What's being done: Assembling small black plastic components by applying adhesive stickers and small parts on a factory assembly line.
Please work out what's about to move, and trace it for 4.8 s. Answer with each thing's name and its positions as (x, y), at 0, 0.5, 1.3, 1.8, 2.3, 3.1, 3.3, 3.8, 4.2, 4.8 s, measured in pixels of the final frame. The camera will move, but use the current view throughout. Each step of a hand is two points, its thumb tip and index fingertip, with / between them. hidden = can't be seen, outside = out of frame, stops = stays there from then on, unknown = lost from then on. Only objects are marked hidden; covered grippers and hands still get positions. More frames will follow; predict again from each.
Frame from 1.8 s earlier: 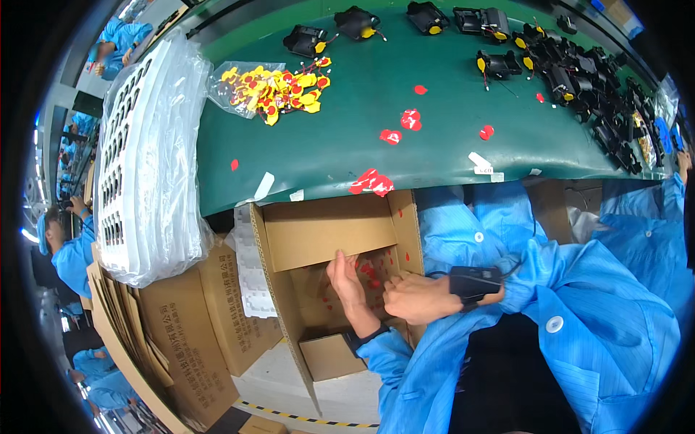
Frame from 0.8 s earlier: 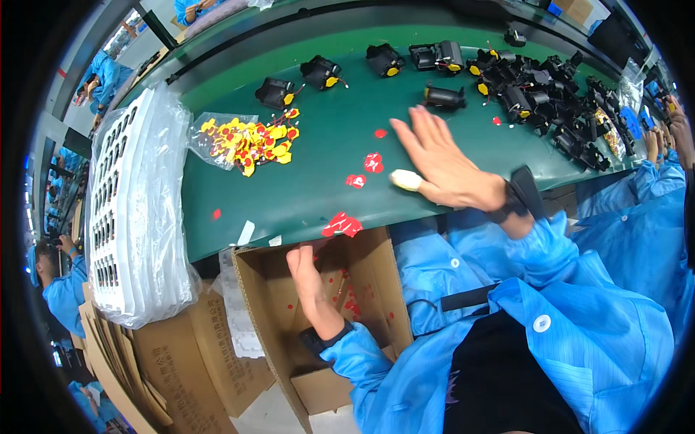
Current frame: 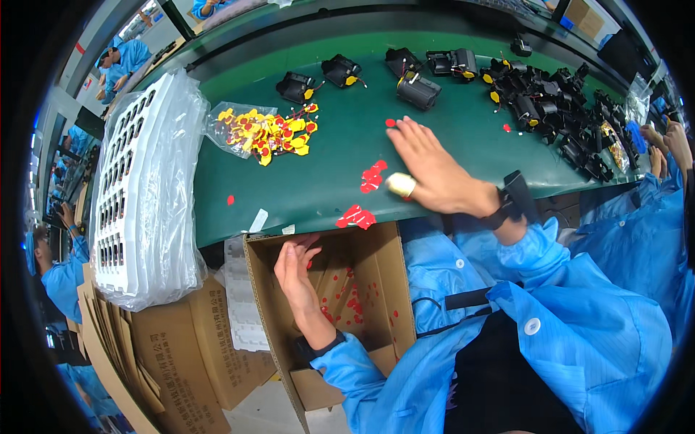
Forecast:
open cardboard box: (331, 304) (329, 310) (305, 312) (306, 323) (346, 301) (335, 316) (311, 336) (260, 364) (247, 361) (254, 364)
left hand: (289, 245)/(303, 236) (276, 257)/(300, 250) (383, 343)/(373, 332) (389, 349)/(382, 339) (395, 349)/(389, 343) (413, 339)/(403, 335) (379, 395)/(376, 391) (319, 417)/(308, 409) (304, 407)/(291, 407) (293, 406)/(276, 404)
right hand: (393, 179)/(396, 129) (371, 310)/(369, 299) (387, 315)/(375, 304) (423, 242)/(423, 208) (405, 191)/(392, 180) (396, 308)/(390, 295) (392, 326)/(386, 315) (316, 366)/(311, 361) (293, 364)/(286, 359) (265, 317)/(256, 335)

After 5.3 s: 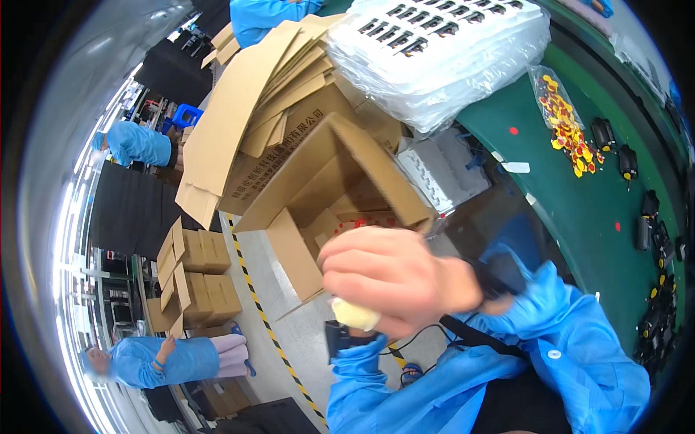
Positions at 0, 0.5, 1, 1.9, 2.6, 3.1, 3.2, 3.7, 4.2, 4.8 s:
open cardboard box: (331, 201) (350, 213) (361, 201) (354, 215) (363, 207) stops
left hand: (395, 254)/(391, 245) (435, 242)/(430, 241) (444, 232)/(441, 225) (422, 251)/(406, 230) (495, 284)/(500, 282) (568, 205)/(560, 214) (573, 219)/(565, 223) (554, 196)/(548, 202) (540, 164)/(533, 165) (593, 155)/(606, 126)
right hand: (347, 276)/(327, 250) (339, 198)/(336, 194) (386, 190)/(370, 189) (443, 203)/(421, 188) (503, 256)/(494, 250) (590, 292)/(592, 285) (588, 301)/(592, 296) (594, 297)/(596, 295) (606, 327)/(611, 321) (621, 256)/(630, 237)

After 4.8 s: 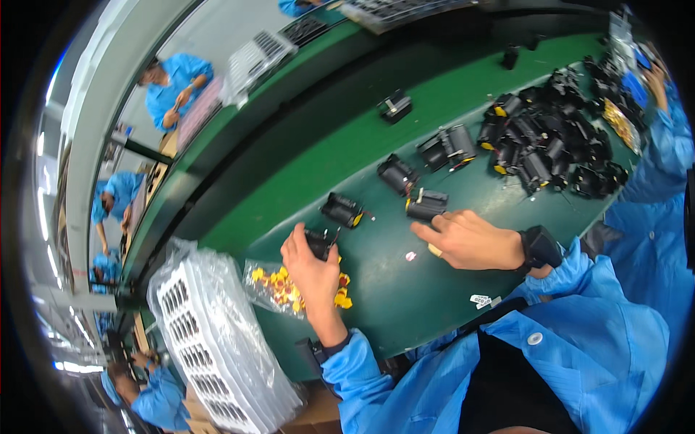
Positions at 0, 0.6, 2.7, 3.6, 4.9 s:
black housing with yellow sticker: (319, 243) (306, 240) (301, 240) stops
black plastic housing: (395, 106) (382, 112) (491, 196) stops
small printer mechanism: hidden hidden (237, 409) (425, 236) (443, 224)
white test paper strip: hidden hidden hidden (420, 233) (385, 256)
left hand: (330, 248)/(300, 225) (318, 247)/(289, 224) (241, 414)/(237, 418) (409, 249)/(409, 238) (402, 257)/(388, 268)
right hand: (441, 249)/(423, 233) (382, 121)/(379, 103) (457, 305)/(453, 300) (442, 266)/(408, 210) (447, 256)/(434, 196)

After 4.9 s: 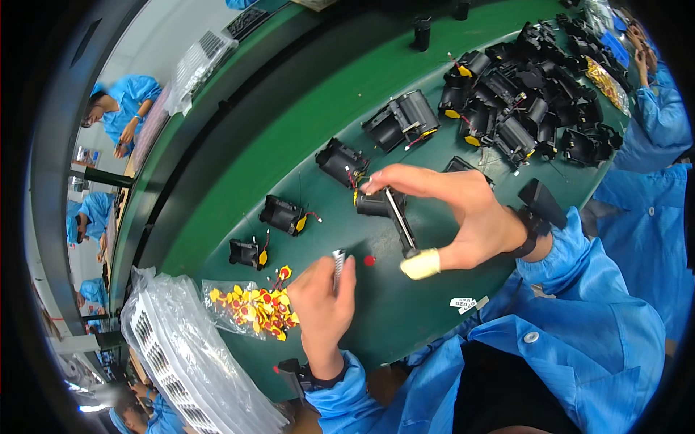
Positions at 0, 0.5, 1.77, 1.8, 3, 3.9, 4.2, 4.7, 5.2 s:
black housing with yellow sticker: (283, 215) (283, 215) (363, 255) (367, 256) (377, 268) (375, 261) (381, 269) (383, 257) (390, 257)
small printer mechanism: (400, 222) (392, 272) (405, 243) (402, 245) (396, 261) (384, 239) (391, 246) (390, 234) (401, 234)
white test paper strip: (339, 264) hidden (469, 287) stops
left hand: (359, 263)/(345, 277) (387, 268)/(399, 262) (369, 266)/(339, 226) (371, 270)/(343, 228) (393, 284)/(355, 239) (382, 273)/(350, 233) (387, 276)/(359, 248) (391, 270)/(361, 237) (402, 274)/(371, 238)
right hand: (412, 262)/(382, 187) (417, 309)/(363, 240) (426, 273)/(392, 200) (425, 278)/(387, 210) (415, 286)/(380, 242) (399, 256)/(387, 227) (402, 266)/(412, 255) (394, 252)/(409, 239) (400, 247)/(408, 233)

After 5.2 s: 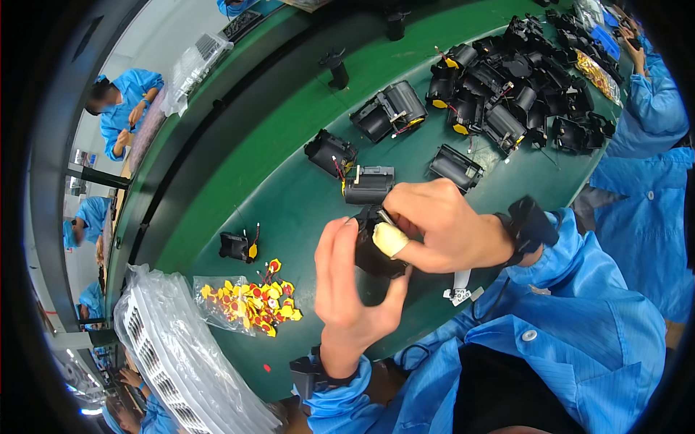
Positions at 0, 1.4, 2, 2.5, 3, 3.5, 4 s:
black housing with yellow sticker: (375, 244) (345, 268) (257, 137) (236, 162) stops
small printer mechanism: (384, 220) (359, 248) (265, 135) (239, 155) stops
white test paper strip: (462, 280) (462, 280) (462, 280) (462, 280) (426, 274) (359, 232) (361, 242)
left hand: (388, 263)/(353, 223) (364, 250)/(344, 239) (257, 121)/(254, 122) (236, 143)/(219, 133) (345, 292)/(349, 283) (208, 357)/(203, 355) (172, 372)/(172, 377)
right hand: (385, 235)/(393, 220) (381, 274)/(400, 258) (384, 244)/(380, 227) (414, 235)/(416, 222) (450, 269)/(443, 262) (381, 229)/(381, 223) (398, 284)/(385, 270)

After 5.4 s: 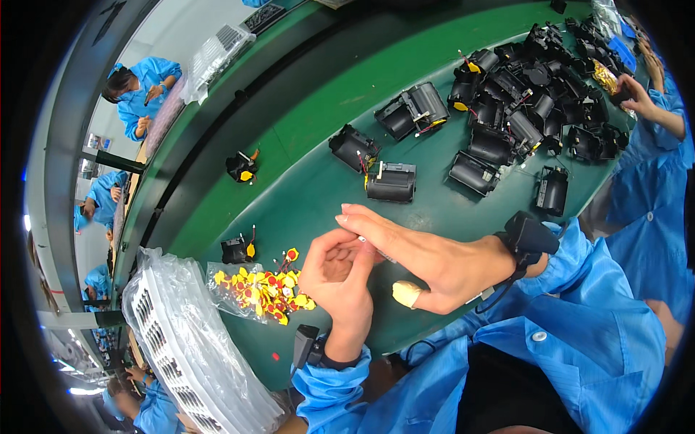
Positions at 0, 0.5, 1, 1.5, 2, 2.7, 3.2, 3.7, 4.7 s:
black housing with yellow sticker: (238, 250) (238, 250) (238, 250) (238, 250) (238, 250) (341, 242) (381, 252) (371, 258) (372, 269)
small printer mechanism: (375, 247) (383, 252) (374, 238) (397, 222) (388, 226) (414, 252) (422, 210) (412, 234) (405, 242)
white test paper strip: hidden (374, 250) (370, 248) (348, 229) (351, 221) stops
left hand: (368, 242)/(350, 231) (373, 256)/(362, 239) (389, 254)/(380, 256) (355, 232)/(333, 232) (408, 243)/(396, 253) (347, 258)/(313, 214) (392, 285)/(346, 225) (393, 296)/(329, 233) (402, 301)/(331, 243)
right hand: (404, 282)/(352, 220) (406, 273)/(368, 234) (400, 265)/(387, 247) (410, 240)/(392, 201) (403, 259)/(383, 210) (445, 279)/(405, 204) (448, 263)/(422, 166) (445, 272)/(411, 195) (436, 283)/(405, 206)

